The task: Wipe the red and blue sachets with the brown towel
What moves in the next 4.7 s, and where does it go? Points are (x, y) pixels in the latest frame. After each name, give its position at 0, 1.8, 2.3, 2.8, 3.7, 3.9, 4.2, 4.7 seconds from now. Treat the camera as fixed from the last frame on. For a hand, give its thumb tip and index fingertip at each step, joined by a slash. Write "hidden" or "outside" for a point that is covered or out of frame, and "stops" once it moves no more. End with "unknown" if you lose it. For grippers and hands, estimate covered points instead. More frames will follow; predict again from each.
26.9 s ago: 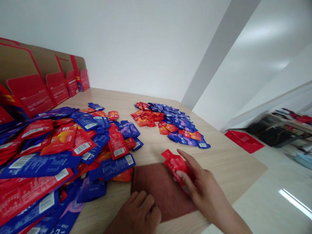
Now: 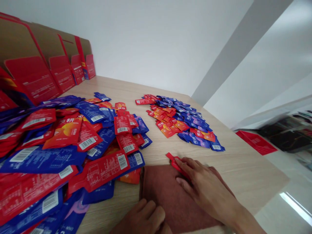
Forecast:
red sachet: (180, 167) (101, 147) stops
red sachet: (168, 128) (169, 150) (154, 188) (182, 163) (182, 163) (182, 164) (183, 167) (186, 171)
right hand: (180, 172)/(172, 159) (172, 139)/(167, 131) (156, 219)/(144, 187) (184, 166)/(174, 153) (180, 164)/(173, 153) (180, 165)/(172, 153) (180, 169)/(172, 158) (183, 174)/(177, 167)

